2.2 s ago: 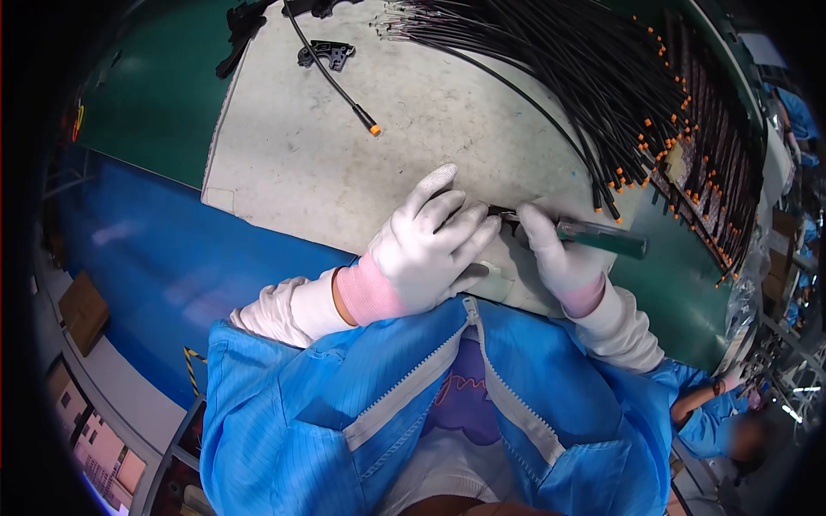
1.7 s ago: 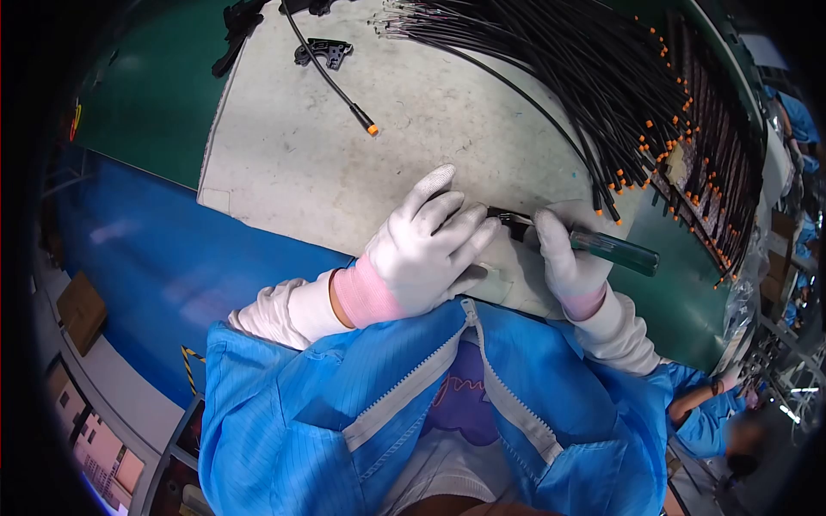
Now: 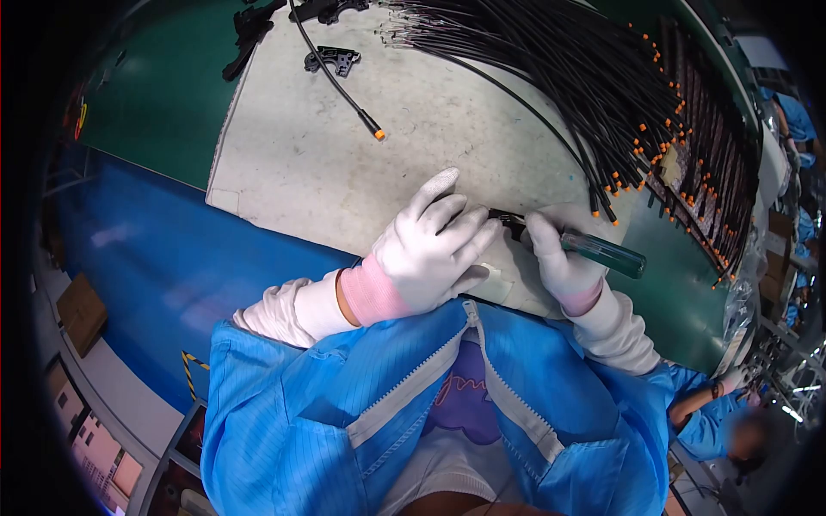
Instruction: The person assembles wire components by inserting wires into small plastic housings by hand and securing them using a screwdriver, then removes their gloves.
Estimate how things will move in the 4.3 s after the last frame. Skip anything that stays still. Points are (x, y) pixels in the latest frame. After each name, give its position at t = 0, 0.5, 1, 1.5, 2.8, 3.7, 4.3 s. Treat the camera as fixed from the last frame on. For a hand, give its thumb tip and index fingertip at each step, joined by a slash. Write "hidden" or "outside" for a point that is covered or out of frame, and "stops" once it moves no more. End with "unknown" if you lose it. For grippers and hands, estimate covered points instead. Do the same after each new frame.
green-handled screwdriver: (583, 245) (586, 234) (582, 238) (585, 235) hidden hidden (647, 249)
black cable with plastic housing: (511, 227) (511, 229) (510, 229) (514, 232) (577, 269) (683, 338) (745, 241)
right hand: (529, 215)/(532, 220) (530, 215)/(528, 219) (520, 216)/(519, 219) (526, 211)/(524, 216) (646, 266)/(660, 249) (682, 327)/(688, 323) (772, 230)/(772, 230)

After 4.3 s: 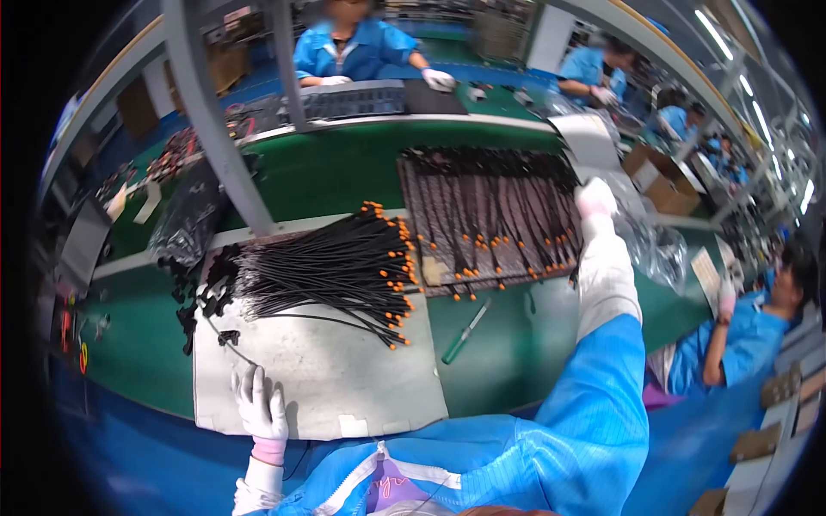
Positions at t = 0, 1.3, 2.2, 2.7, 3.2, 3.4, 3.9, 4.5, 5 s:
pair of white gloves with pink cuffs: hidden (289, 330) (228, 302) (188, 333) (194, 271) (137, 291) (164, 305) stops
left hand: (277, 391)/(258, 370) (292, 395)/(263, 375) (243, 403)/(183, 346) (169, 344)/(173, 335) (187, 306)/(180, 287) (117, 307)/(112, 305) (91, 325)/(104, 305) (381, 363)/(406, 350) (468, 414)/(483, 405)
right hand: (583, 188)/(587, 187) (229, 317)/(249, 318) (196, 284)/(182, 312) (166, 374)/(163, 366) (170, 305)/(165, 300) (158, 434)/(145, 396) outside (320, 458)/(323, 438) (378, 470)/(379, 458)

